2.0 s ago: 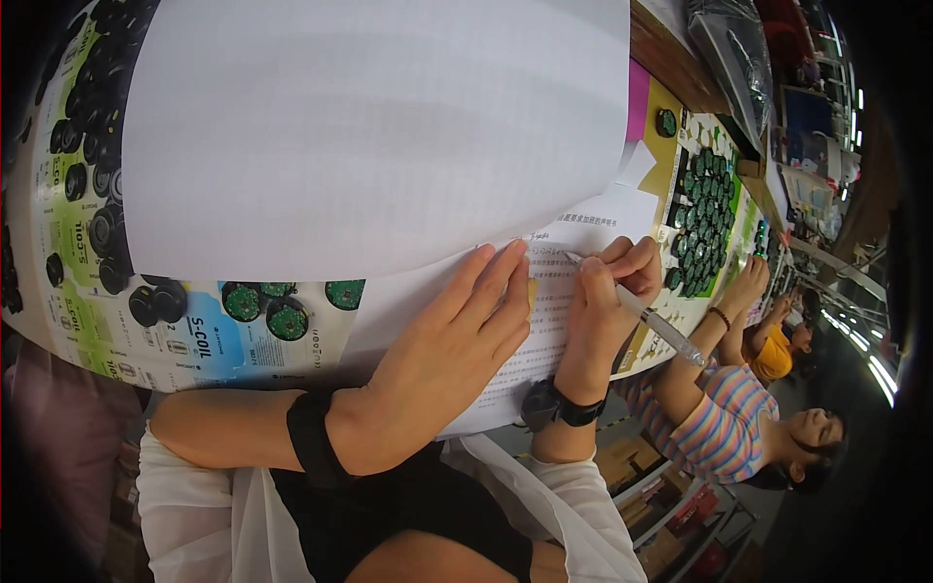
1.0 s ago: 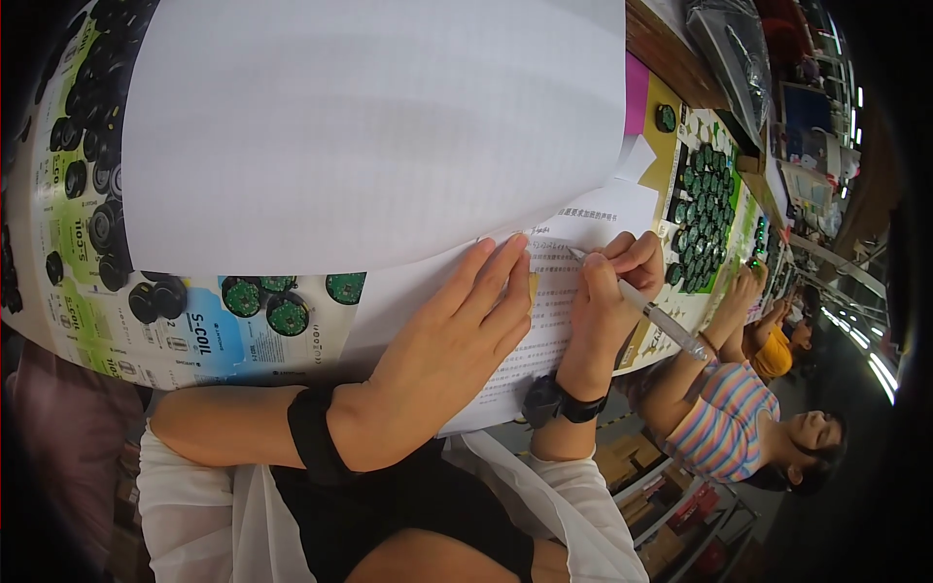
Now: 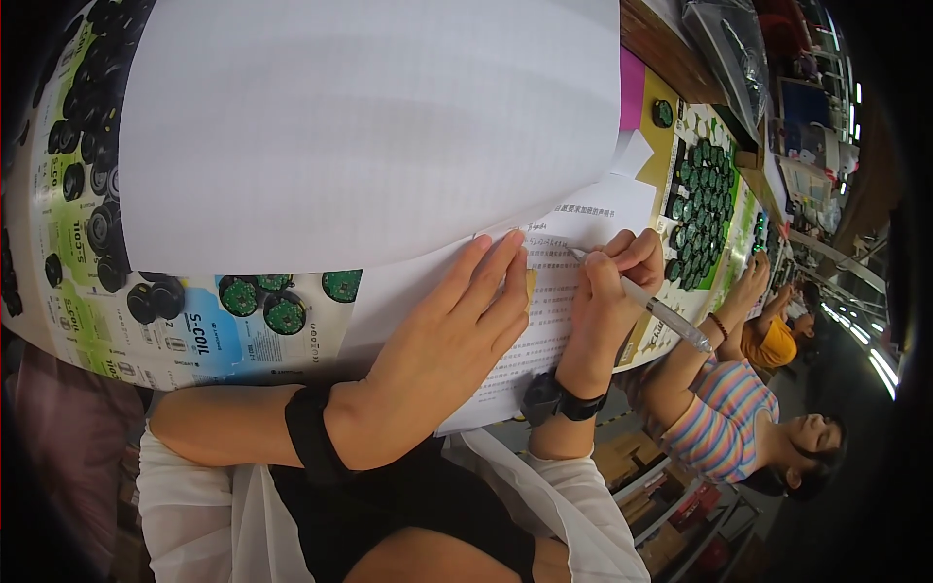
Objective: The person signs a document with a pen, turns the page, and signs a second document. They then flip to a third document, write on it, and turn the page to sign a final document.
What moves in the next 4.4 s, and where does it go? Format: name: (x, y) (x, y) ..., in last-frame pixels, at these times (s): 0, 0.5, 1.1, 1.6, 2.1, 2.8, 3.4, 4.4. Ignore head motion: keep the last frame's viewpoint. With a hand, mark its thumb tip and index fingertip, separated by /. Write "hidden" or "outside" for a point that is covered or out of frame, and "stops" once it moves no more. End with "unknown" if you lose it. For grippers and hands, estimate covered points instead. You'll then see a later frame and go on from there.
white pen: (647, 302) (651, 300) (651, 301) (649, 300) (653, 300) (651, 332) (580, 423) (584, 418)
stapled packet of printed documents: hidden hidden hidden (531, 294) (530, 293) (536, 294) (531, 296) (525, 270)
right hand: (589, 247)/(621, 268) (593, 246)/(624, 267) (595, 247)/(625, 268) (598, 246)/(628, 268) (598, 248)/(628, 269) (636, 272)/(643, 289) (584, 388)/(580, 387) (571, 377)/(577, 383)

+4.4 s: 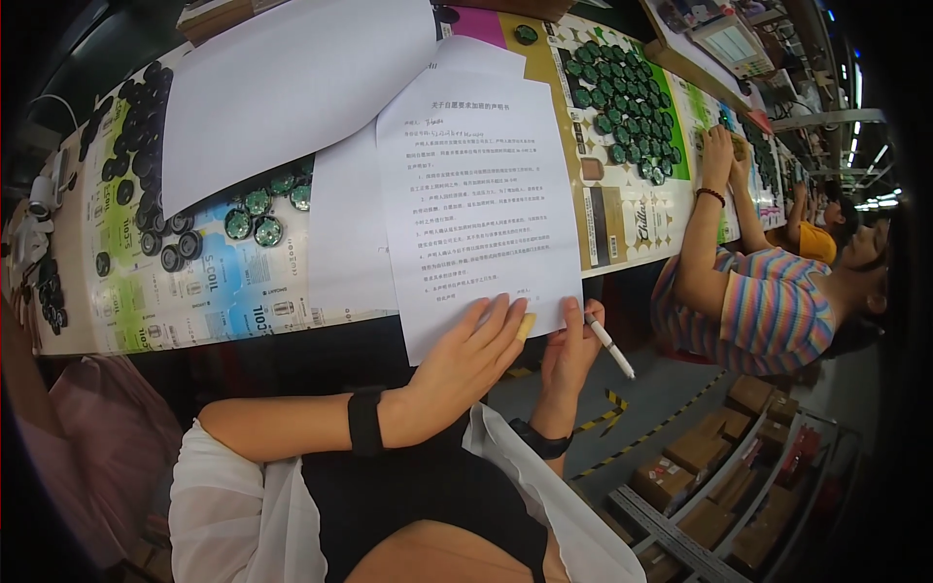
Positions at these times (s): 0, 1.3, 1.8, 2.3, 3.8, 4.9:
white pen: (606, 341) (575, 352) (583, 372) (617, 302) (593, 290) (597, 286)
stapled packet of printed documents: (478, 201) (473, 175) (467, 172) (471, 163) (471, 172) (470, 174)
left hand: (493, 359)/(516, 320) (505, 326)/(531, 286) (494, 322)/(520, 286) (497, 319)/(515, 282) (497, 322)/(496, 311) (494, 322)/(497, 311)
right hand: (572, 299)/(585, 307) (544, 305)/(561, 312) (574, 307)/(553, 318) (579, 261)/(589, 258) (539, 261)/(565, 265) (540, 259)/(568, 264)

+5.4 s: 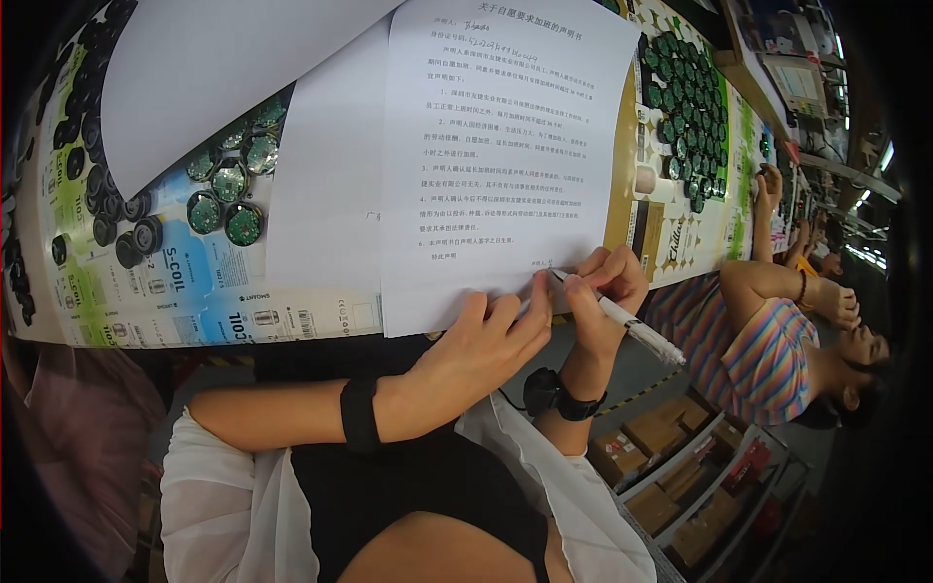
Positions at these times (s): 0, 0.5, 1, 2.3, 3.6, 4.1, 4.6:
white pen: (624, 319) (624, 318) (622, 320) (629, 314) (634, 311) (642, 313) (628, 310)
right hand: (566, 275)/(593, 284) (571, 272)/(598, 283) (570, 274)/(598, 284) (577, 270)/(606, 281) (581, 269)/(610, 280) (600, 270)/(623, 281) (615, 257)/(623, 257)

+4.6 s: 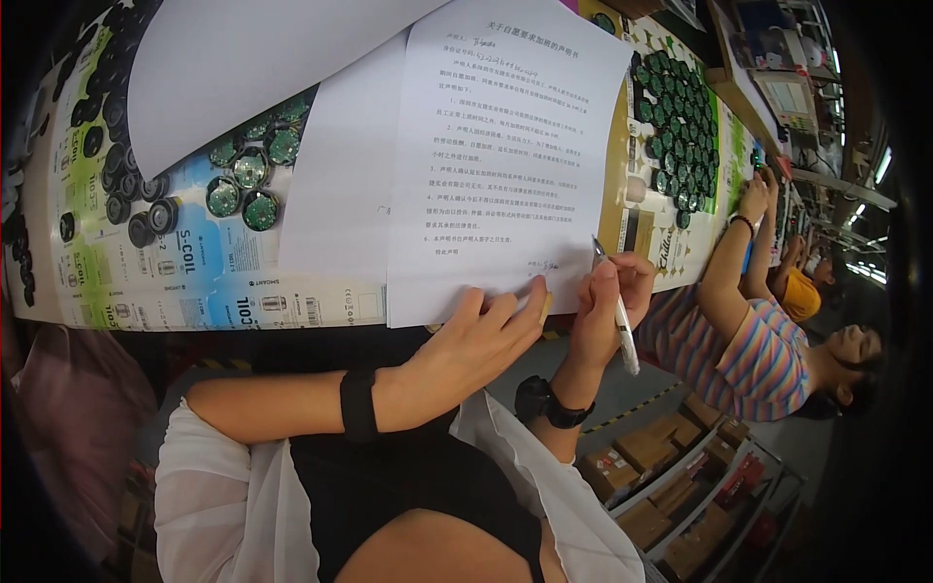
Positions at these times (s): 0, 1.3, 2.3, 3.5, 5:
white pen: (620, 310) (596, 328) (586, 334) (593, 325) (585, 331)
left hand: (491, 333)/(520, 304) (497, 330)/(518, 298) (497, 333)/(502, 312) (503, 331)/(517, 301) (498, 332)/(505, 314)
right hand: (607, 260)/(615, 260) (553, 278)/(578, 281) (534, 286)/(560, 298) (546, 280)/(570, 291) (535, 283)/(563, 294)

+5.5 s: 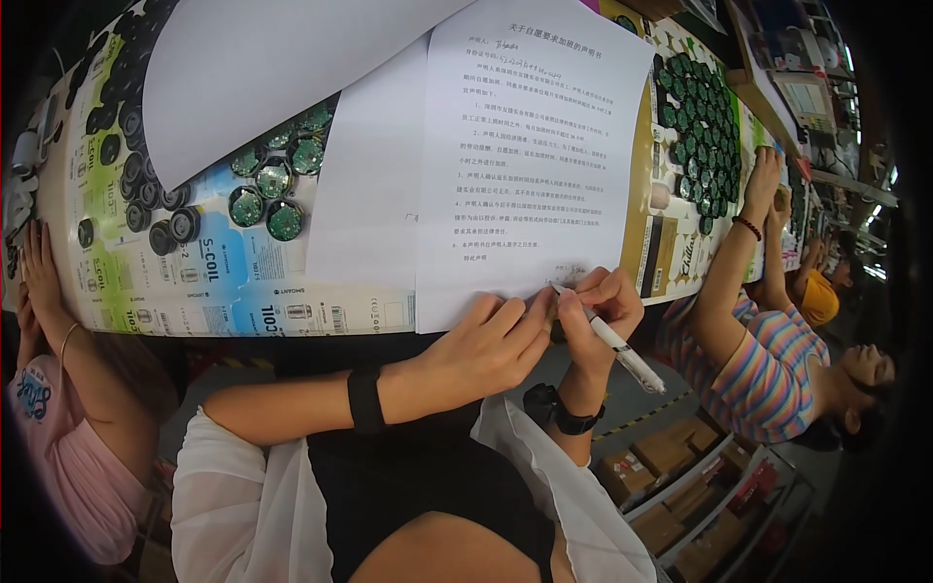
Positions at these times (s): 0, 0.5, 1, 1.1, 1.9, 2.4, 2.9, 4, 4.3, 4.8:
white pen: (612, 340) (615, 339) (617, 339) (614, 337) (621, 335) (621, 334) (634, 338) (712, 152) (731, 268) (620, 330)
left hand: (516, 337)/(534, 311) (518, 338)/(536, 309) (517, 335)/(535, 309) (516, 335)/(535, 308) (518, 341)/(530, 322) (519, 338)/(525, 327) (519, 340)/(530, 325) (528, 28)/outside outside (491, 346)/(519, 316)
right hand: (562, 291)/(589, 302) (564, 290)/(591, 301) (565, 290)/(591, 300) (566, 289)/(593, 300) (574, 285)/(599, 300) (575, 286)/(600, 300) (588, 289)/(612, 303) (654, 78)/(662, 46) (692, 204)/(694, 164) (608, 281)/(621, 281)

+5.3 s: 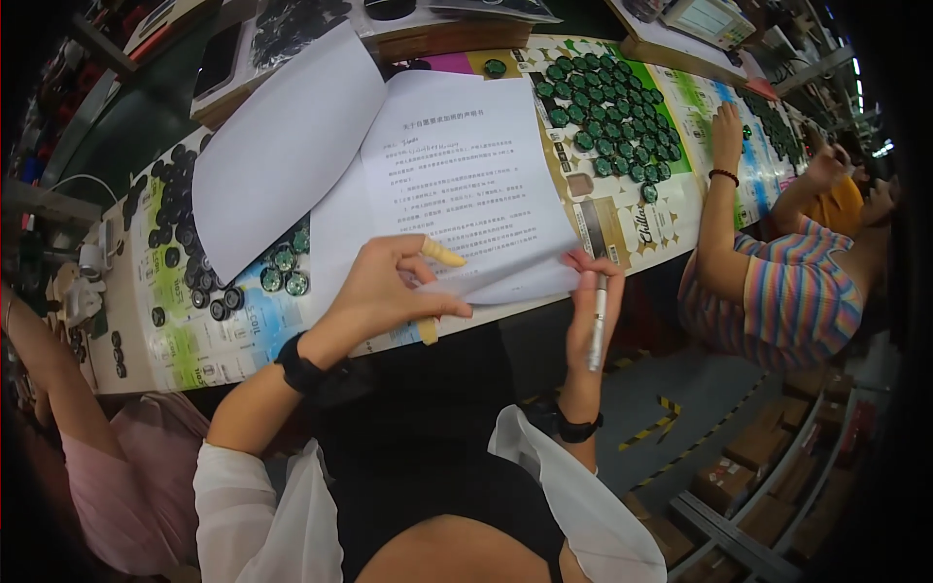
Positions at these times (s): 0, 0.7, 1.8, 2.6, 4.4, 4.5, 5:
white pen: (599, 318) (573, 319) (580, 296) (593, 315) stops
stapled packet of printed documents: (464, 189) (446, 209) (465, 214) stops
left hand: (454, 302)/(447, 275) (221, 134)/(211, 105) (493, 364)/(509, 321) stops
right hand: (578, 273)/(597, 263) (550, 279)/(572, 270) (545, 253)/(552, 252) (539, 294)/(564, 292) (545, 295)/(570, 294) stops

